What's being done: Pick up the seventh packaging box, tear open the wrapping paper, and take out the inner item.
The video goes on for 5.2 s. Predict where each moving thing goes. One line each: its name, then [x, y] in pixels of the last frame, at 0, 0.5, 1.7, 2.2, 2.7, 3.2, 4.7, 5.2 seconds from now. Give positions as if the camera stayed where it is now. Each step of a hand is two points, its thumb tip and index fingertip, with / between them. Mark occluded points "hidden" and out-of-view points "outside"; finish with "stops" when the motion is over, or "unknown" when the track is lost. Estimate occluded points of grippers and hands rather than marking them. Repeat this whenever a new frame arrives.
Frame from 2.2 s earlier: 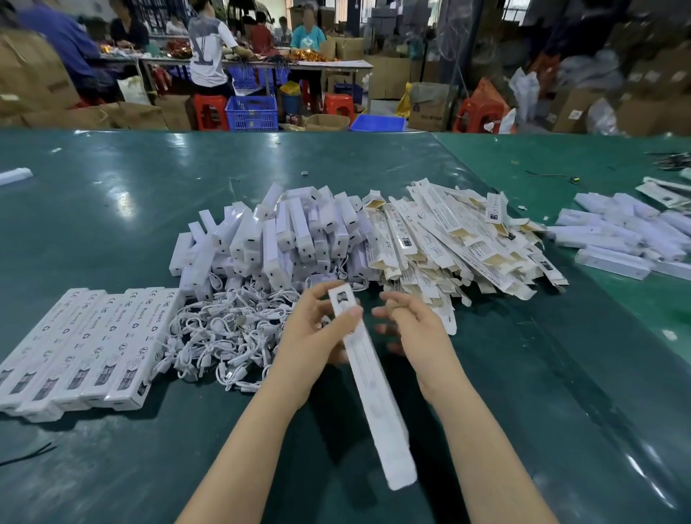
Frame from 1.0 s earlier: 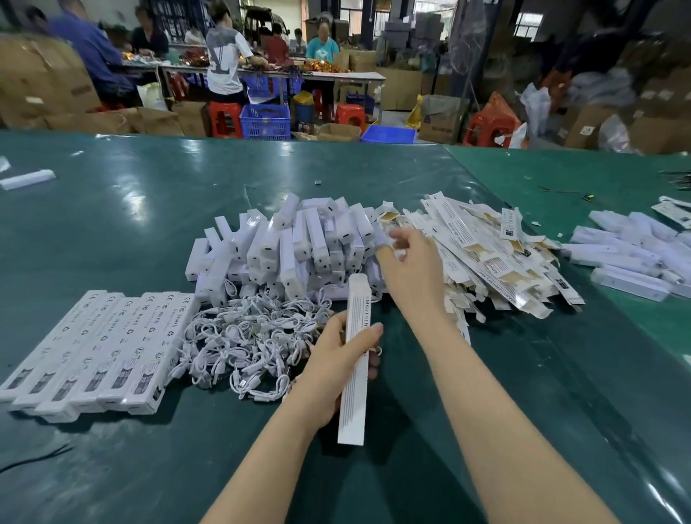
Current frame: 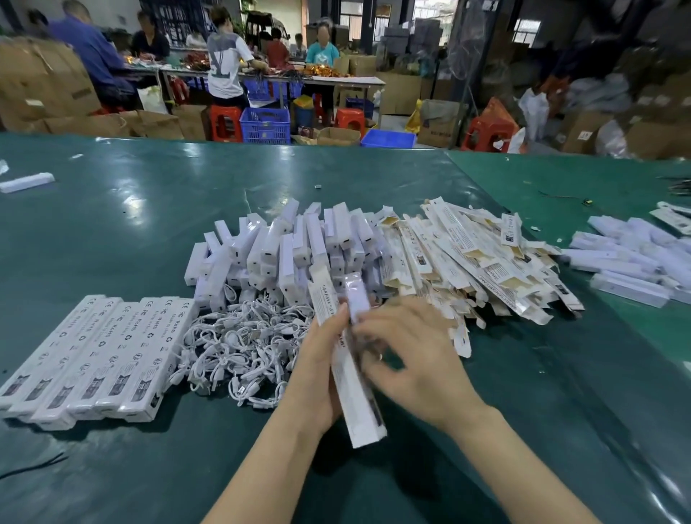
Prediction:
long white printed packaging box: [345, 357] [357, 377] [362, 411] [360, 417] [362, 398] [361, 399] [346, 386] [343, 396]
white plastic lamp bar: [357, 303] [383, 344] [438, 306] [423, 322] hidden hidden hidden hidden
small coiled white cable: hidden hidden hidden hidden hidden hidden [382, 316] [389, 336]
left hand: [359, 310]/[373, 300] [392, 344]/[385, 320] [411, 379]/[407, 365] [413, 386]/[410, 370] [398, 353]/[391, 312] [402, 365]/[387, 307] [380, 351]/[352, 294] [378, 367]/[363, 306]
right hand: [364, 342]/[356, 324] [381, 310]/[388, 286] [464, 285]/[476, 285] [437, 297]/[441, 287] [395, 313]/[388, 317] [389, 312]/[379, 304] [400, 325]/[390, 315] [392, 314]/[387, 323]

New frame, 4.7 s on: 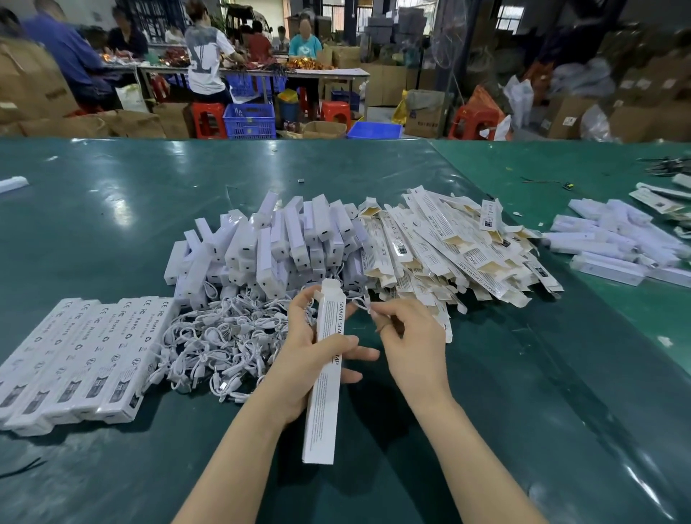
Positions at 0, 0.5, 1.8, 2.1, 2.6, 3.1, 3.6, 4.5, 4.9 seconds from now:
long white printed packaging box: [325, 376] [325, 386] [339, 414] [337, 408] [339, 402] [340, 402] [336, 380] [345, 398] [346, 398]
small coiled white cable: [362, 306] [368, 324] [383, 325] [379, 326] hidden hidden hidden hidden hidden
left hand: [358, 340]/[329, 285] [358, 356]/[341, 297] [380, 397]/[378, 325] [379, 388]/[376, 323] [374, 369]/[357, 304] [376, 372]/[365, 309] [352, 317]/[338, 298] [364, 322]/[356, 310] [385, 356]/[361, 304]
right hand: [379, 314]/[369, 305] [370, 303]/[366, 312] [375, 301]/[380, 305] [372, 315]/[375, 321] [362, 316]/[355, 321] [354, 320]/[356, 298] [350, 311]/[343, 303] [363, 307]/[352, 303] [369, 312]/[355, 313]

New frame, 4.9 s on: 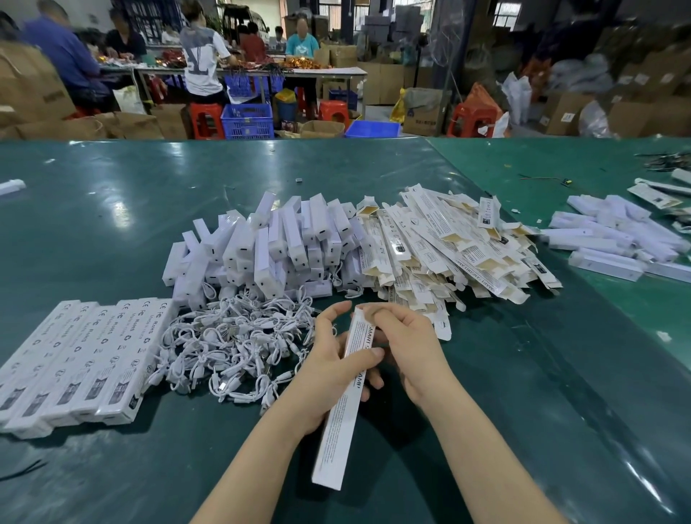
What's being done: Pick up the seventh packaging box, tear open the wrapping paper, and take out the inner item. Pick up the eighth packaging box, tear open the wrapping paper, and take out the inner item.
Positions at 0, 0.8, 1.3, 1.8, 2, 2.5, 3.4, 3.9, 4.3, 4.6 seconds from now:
long white printed packaging box: [344, 398] [341, 401] [373, 333] [388, 317] [401, 316] [303, 361] [105, 346] [112, 345] stops
left hand: [384, 355]/[359, 304] [371, 345]/[358, 309] [357, 324]/[355, 301] [328, 310]/[350, 322] [398, 342]/[398, 327] [308, 323]/[322, 310] [127, 331]/[117, 332] [318, 326]/[325, 302] [351, 344]/[364, 316] [347, 327]/[358, 305]
right hand: [367, 311]/[353, 312] [349, 315]/[346, 318] [416, 289]/[411, 286] [414, 285]/[432, 277] [410, 280]/[427, 263] [346, 305]/[327, 308] [301, 344]/[284, 331] [367, 301]/[358, 288] [380, 289]/[380, 264] [385, 256]/[386, 261]

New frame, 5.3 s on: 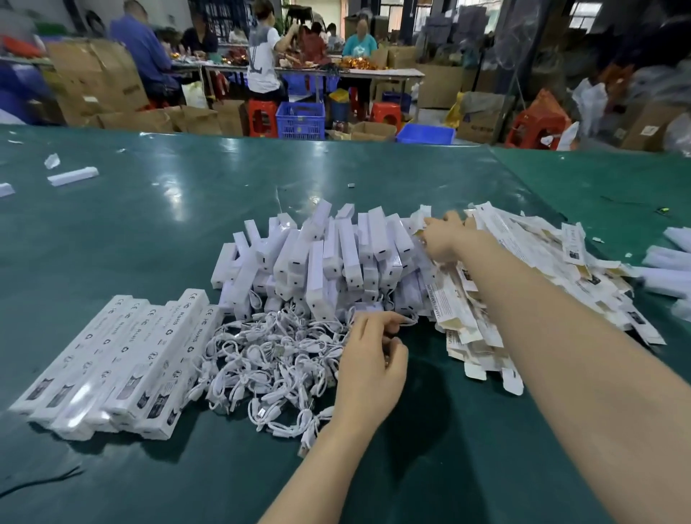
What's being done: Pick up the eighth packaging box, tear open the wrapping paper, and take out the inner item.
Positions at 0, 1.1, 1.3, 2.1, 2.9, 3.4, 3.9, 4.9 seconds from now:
long white printed packaging box: [441, 276] [433, 271] [430, 272] [446, 253] [428, 454] [417, 438] [446, 415] [467, 502]
left hand: [395, 341]/[407, 322] [395, 329]/[401, 309] [390, 327]/[397, 308] [398, 312]/[397, 299] [427, 373]/[438, 373] [418, 352]/[398, 315] [413, 348]/[427, 325] [447, 393]/[442, 335]
right hand: [442, 243]/[431, 237] [420, 224]/[424, 222] [415, 232]/[425, 224] [462, 264]/[475, 262] [445, 349]/[458, 310] [434, 358]/[443, 322] [424, 363]/[429, 335] [439, 348]/[443, 328]

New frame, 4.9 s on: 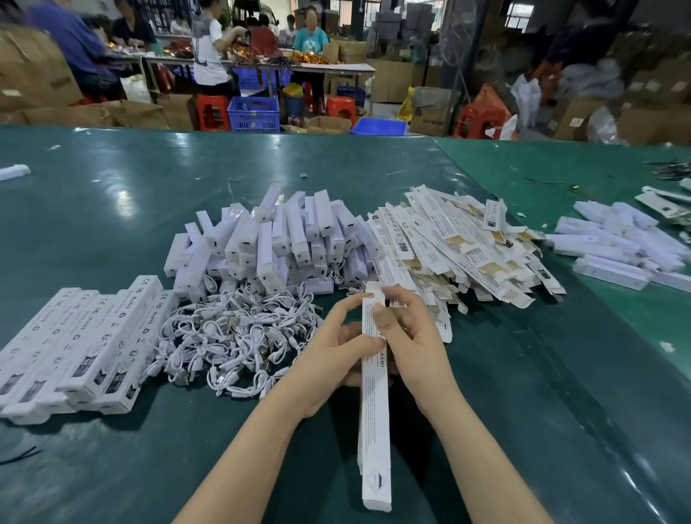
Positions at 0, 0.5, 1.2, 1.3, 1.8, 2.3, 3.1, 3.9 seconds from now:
long white printed packaging box: [375, 394] [374, 414] [354, 421] [350, 421] [345, 418] [401, 360] [357, 272] [333, 332]
left hand: [382, 341]/[378, 295] [382, 335]/[381, 315] [382, 349]/[377, 313] [380, 350]/[377, 316] [375, 340]/[368, 311] [370, 344]/[375, 297] [361, 310]/[359, 305] [372, 386]/[376, 369]
right hand: [373, 303]/[375, 286] [380, 307]/[387, 287] [383, 325]/[368, 325] [385, 323]/[368, 328] [369, 318]/[364, 325] [395, 317]/[389, 313] [367, 234]/[369, 223] [243, 262]/[276, 240]

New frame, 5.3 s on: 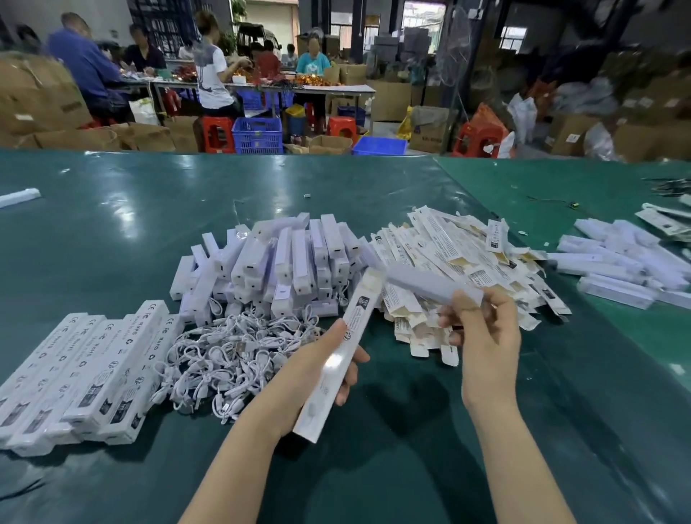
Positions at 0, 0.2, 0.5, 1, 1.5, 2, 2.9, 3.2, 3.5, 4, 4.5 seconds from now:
long white printed packaging box: [340, 354] [345, 368] [345, 377] [349, 380] [351, 381] [332, 360] [327, 349] [324, 342] [328, 348] [340, 397] [348, 403]
small coiled white cable: hidden hidden hidden hidden hidden hidden [354, 344] [349, 345] [352, 341] [402, 321] [405, 336]
left hand: [346, 319]/[368, 354] [357, 327]/[375, 374] [359, 335]/[377, 385] [366, 338]/[379, 385] [373, 344]/[386, 379] [348, 322]/[373, 347] [351, 327]/[351, 332] [349, 333]/[349, 319] [347, 324]/[348, 323] [377, 368]/[384, 370] [381, 358]/[380, 392]
right hand: [457, 291]/[471, 287] [474, 285]/[487, 267] [473, 290]/[481, 273] [387, 322]/[385, 326] [383, 314]/[381, 309] [339, 365]/[331, 340] [358, 331]/[353, 337] [353, 332]/[341, 340] [355, 334]/[352, 336] [404, 313]/[404, 302] [407, 325]/[403, 315]

